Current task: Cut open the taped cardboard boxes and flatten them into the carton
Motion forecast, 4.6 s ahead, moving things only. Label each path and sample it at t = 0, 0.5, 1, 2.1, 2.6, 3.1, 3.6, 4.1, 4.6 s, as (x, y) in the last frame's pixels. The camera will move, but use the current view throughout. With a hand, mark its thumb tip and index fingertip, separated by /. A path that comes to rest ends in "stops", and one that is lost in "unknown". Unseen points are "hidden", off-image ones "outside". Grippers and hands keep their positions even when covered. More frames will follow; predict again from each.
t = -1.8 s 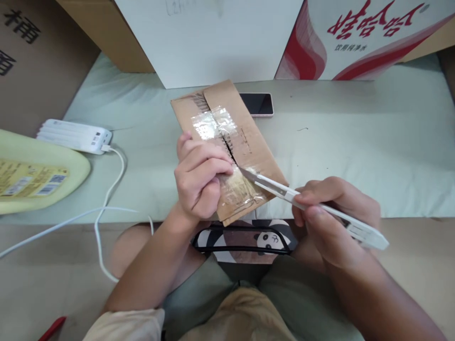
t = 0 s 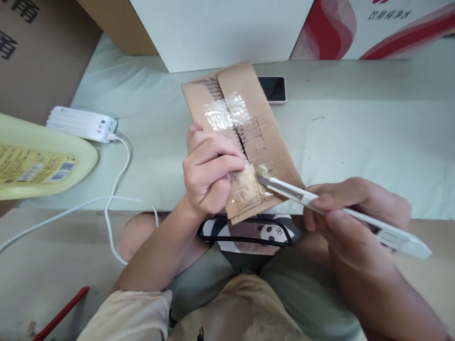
white utility knife: (345, 216) (349, 210) (352, 212) (379, 231) (385, 229) (370, 230) (381, 234) (389, 218) (401, 170)
small taped cardboard box: (240, 140) (242, 141) (243, 141) (251, 146) (254, 145) (252, 145) (255, 145) (254, 146) (260, 144)
left hand: (226, 166)/(244, 176) (226, 166)/(244, 175) (228, 166)/(244, 174) (234, 172)/(248, 163) (236, 171)/(250, 164) (236, 171)/(248, 165) (236, 172)/(248, 165) (234, 171)/(248, 163) (245, 181)/(248, 151)
right hand: (321, 212)/(317, 213) (327, 207)/(322, 212) (314, 200)/(308, 198) (329, 204)/(296, 209) (334, 202)/(306, 212) (305, 200)/(303, 218) (310, 205)/(305, 220) (336, 198)/(309, 210) (399, 142)/(365, 159)

